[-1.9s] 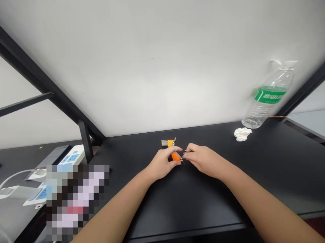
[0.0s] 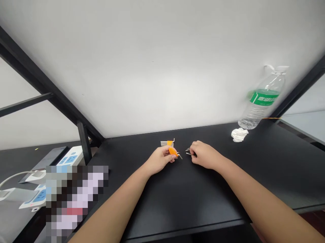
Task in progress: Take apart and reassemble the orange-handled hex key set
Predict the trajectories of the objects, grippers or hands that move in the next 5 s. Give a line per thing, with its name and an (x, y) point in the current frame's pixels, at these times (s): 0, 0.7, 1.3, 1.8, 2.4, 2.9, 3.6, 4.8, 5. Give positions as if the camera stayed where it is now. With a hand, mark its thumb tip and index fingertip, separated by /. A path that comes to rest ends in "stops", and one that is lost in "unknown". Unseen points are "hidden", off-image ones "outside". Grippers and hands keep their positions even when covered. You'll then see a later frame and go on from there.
orange hex key holder: (173, 152) (175, 154) (176, 157) (178, 157) (177, 151) (177, 154) stops
largest silver hex key: (180, 157) (182, 161) (183, 165) (183, 162) (184, 159) (182, 161) (182, 163) stops
medium silver hex key: (188, 153) (182, 155) (181, 157) (183, 157) (182, 153) hidden hidden hidden hidden
medium silver hex key: hidden hidden hidden hidden hidden (190, 149) (190, 149) (185, 152) (184, 154)
left hand: (179, 156)/(177, 155) (180, 158)/(178, 161) (181, 161)/(179, 163) (183, 160)/(181, 163) (182, 157)/(179, 148) (179, 161)/(181, 148) (181, 162)/(182, 149) stops
right hand: (195, 155)/(194, 157) (188, 154)/(183, 157) (187, 155)/(183, 159) (181, 162)/(174, 156) (182, 152)/(181, 153) (196, 149)/(194, 151) (197, 149)/(194, 151) (193, 152)/(191, 155) (192, 153)/(190, 158)

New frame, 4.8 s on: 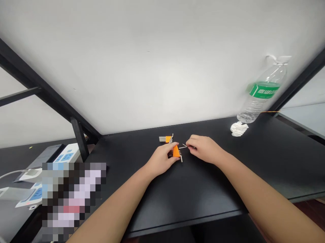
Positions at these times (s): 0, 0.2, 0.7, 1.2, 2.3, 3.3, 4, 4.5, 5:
left hand: (179, 158)/(181, 145) (180, 158)/(181, 145) (180, 159)/(180, 146) (180, 160)/(180, 146) (177, 156)/(179, 140) (180, 157)/(181, 144) (180, 157)/(181, 144) (180, 158)/(181, 145) (182, 163)/(186, 154)
right hand: (191, 147)/(190, 150) (190, 148)/(189, 153) (190, 148)/(188, 153) (190, 147)/(188, 152) (192, 149)/(192, 152) (192, 147)/(188, 151) (191, 147)/(187, 152) (191, 147)/(186, 151) (187, 152)/(181, 153)

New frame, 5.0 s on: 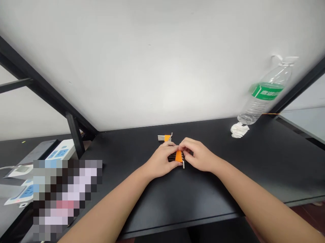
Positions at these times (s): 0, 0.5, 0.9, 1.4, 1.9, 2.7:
orange hex key holder: (179, 156) (177, 152) (176, 151) (177, 152) (176, 153) (173, 146)
largest silver hex key: (183, 164) (181, 160) (181, 159) (181, 160) (180, 160) (178, 154)
thin silver hex key: hidden (190, 146) (183, 147) (182, 147) (180, 147) hidden
left hand: (181, 163)/(185, 154) (179, 159)/(181, 145) (178, 157)/(181, 144) (179, 158)/(182, 145) (176, 157)/(181, 149) (176, 154)/(175, 139)
right hand: (186, 152)/(181, 153) (197, 148)/(197, 151) (191, 149)/(190, 152) (188, 147)/(186, 152) (185, 149)/(182, 153) (195, 140)/(193, 139)

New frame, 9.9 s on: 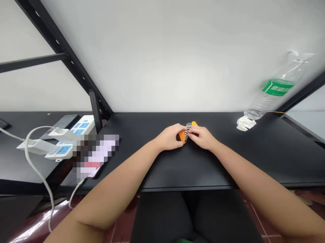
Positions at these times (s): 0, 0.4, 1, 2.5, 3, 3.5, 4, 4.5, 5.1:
orange hex key holder: (182, 136) (183, 135) (177, 135) (178, 131) (183, 133) (176, 128) (181, 131) (177, 130) (182, 132)
left hand: (184, 142)/(189, 133) (184, 142)/(190, 129) (178, 142)/(185, 128) (179, 138)/(183, 125) (185, 140)/(189, 126) (178, 134)/(179, 122) (183, 137)/(185, 123) (179, 136)/(182, 124) (184, 138)/(186, 124)
right hand: (189, 134)/(187, 138) (191, 135)/(193, 139) (197, 131)/(194, 132) (197, 136)/(197, 136) (191, 135)/(190, 134) (200, 132)/(196, 133) (192, 135)/(190, 134) (199, 133)/(196, 133) (189, 135)/(189, 135)

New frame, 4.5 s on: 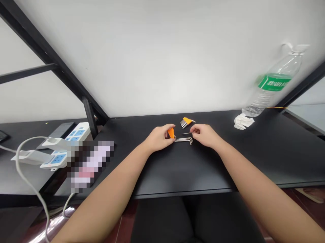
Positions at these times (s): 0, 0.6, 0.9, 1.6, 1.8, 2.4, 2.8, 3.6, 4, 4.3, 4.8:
small silver hex key: hidden (180, 135) (182, 135) (185, 135) stops
thin silver hex key: hidden hidden hidden hidden hidden (181, 134) (191, 130) (189, 132) stops
smallest silver hex key: hidden hidden hidden hidden hidden hidden hidden hidden (179, 134) (192, 133) (189, 133)
right hand: (194, 135)/(191, 135) (183, 138)/(183, 138) (187, 139)/(184, 137) (191, 139)/(189, 138) (187, 135)/(185, 134) (184, 140)/(181, 140) (198, 133)/(193, 131) (183, 138)/(180, 135) (186, 138)/(181, 137) (198, 135)/(193, 135) (194, 135)/(191, 137)

